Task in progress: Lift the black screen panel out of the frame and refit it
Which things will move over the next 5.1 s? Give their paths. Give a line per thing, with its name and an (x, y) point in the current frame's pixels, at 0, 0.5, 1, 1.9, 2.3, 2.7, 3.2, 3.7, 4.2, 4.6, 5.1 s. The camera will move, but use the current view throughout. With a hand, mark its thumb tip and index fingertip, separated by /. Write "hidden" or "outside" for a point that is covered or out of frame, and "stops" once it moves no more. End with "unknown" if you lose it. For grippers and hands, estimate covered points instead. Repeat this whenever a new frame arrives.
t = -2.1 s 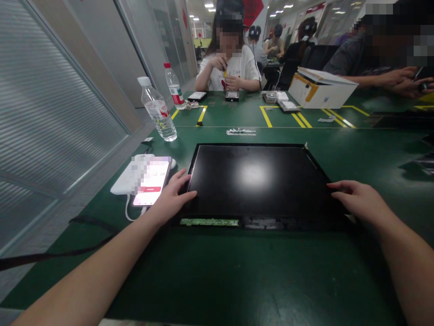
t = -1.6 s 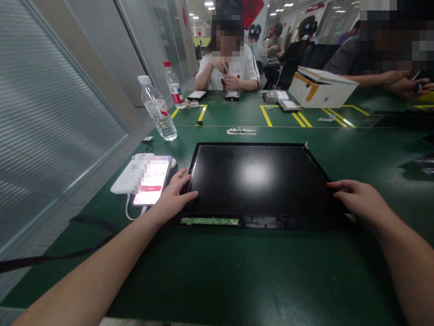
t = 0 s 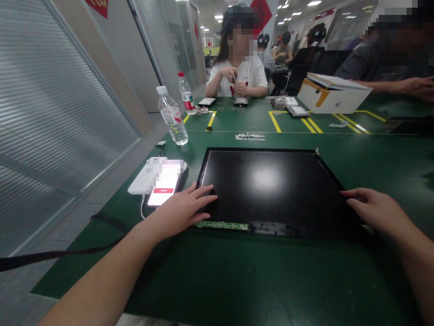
left hand: (207, 214)/(218, 200) (207, 214)/(217, 201) (205, 195)/(211, 186) (192, 195)/(208, 195) (201, 195)/(209, 190) (208, 214)/(212, 194) (207, 215)/(213, 202) (206, 214)/(215, 203) (204, 214)/(215, 196) (199, 213)/(214, 200) (198, 210)/(215, 204)

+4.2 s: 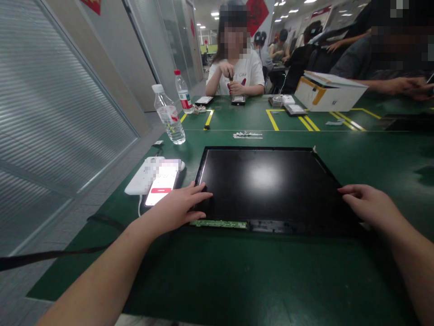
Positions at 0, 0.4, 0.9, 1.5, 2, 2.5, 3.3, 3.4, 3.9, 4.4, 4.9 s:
left hand: (203, 214)/(213, 196) (197, 212)/(212, 199) (196, 209)/(213, 203) (204, 209)/(209, 190) (202, 199)/(206, 185) (200, 196)/(206, 185) (195, 192)/(204, 183) (194, 191)/(203, 181) (199, 185)/(198, 174) (209, 188)/(204, 173) (209, 186)/(208, 173)
right hand: (344, 195)/(339, 194) (344, 195)/(339, 194) (344, 195)/(338, 194) (345, 194)/(338, 194) (344, 195)/(337, 195) (343, 195)/(338, 195) (343, 193)/(331, 184) (342, 193)/(331, 185) (341, 192)/(330, 185) (338, 191)/(328, 187) (335, 190)/(327, 187)

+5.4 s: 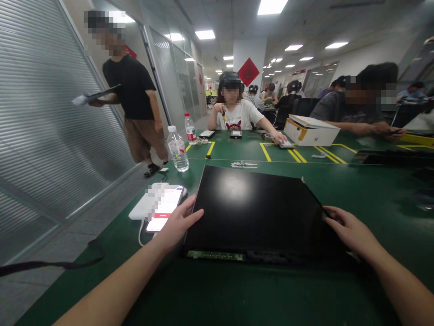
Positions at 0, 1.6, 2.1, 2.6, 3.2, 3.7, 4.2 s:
black screen panel: (258, 209) hidden hidden (383, 202) (376, 198) (364, 200) (363, 199)
left hand: (207, 209)/(208, 191) (207, 216)/(211, 200) (214, 232)/(218, 215) stops

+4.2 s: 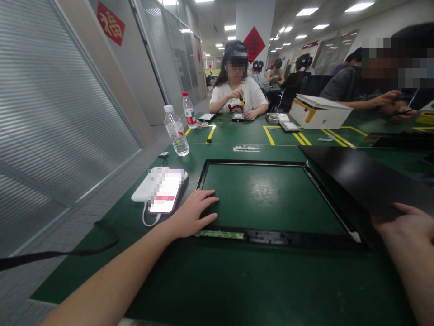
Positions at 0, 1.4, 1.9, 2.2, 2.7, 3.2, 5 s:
black screen panel: (370, 181) hidden (275, 190) (253, 186) (248, 182) (255, 184) (260, 192)
left hand: (215, 215)/(220, 200) (194, 179)/(206, 179) (188, 181)/(193, 174) (175, 176)/(180, 170) (185, 179)/(191, 164) (198, 186)/(201, 168) (207, 194)/(209, 177)

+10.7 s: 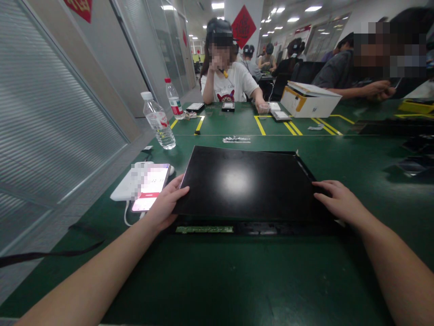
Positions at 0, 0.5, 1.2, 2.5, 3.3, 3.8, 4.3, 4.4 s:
left hand: (194, 189)/(193, 173) (194, 189)/(195, 172) (193, 185)/(196, 169) (192, 194)/(193, 182) (192, 196)/(193, 185) (195, 201)/(196, 181) (192, 222)/(202, 197) (191, 222)/(203, 199)

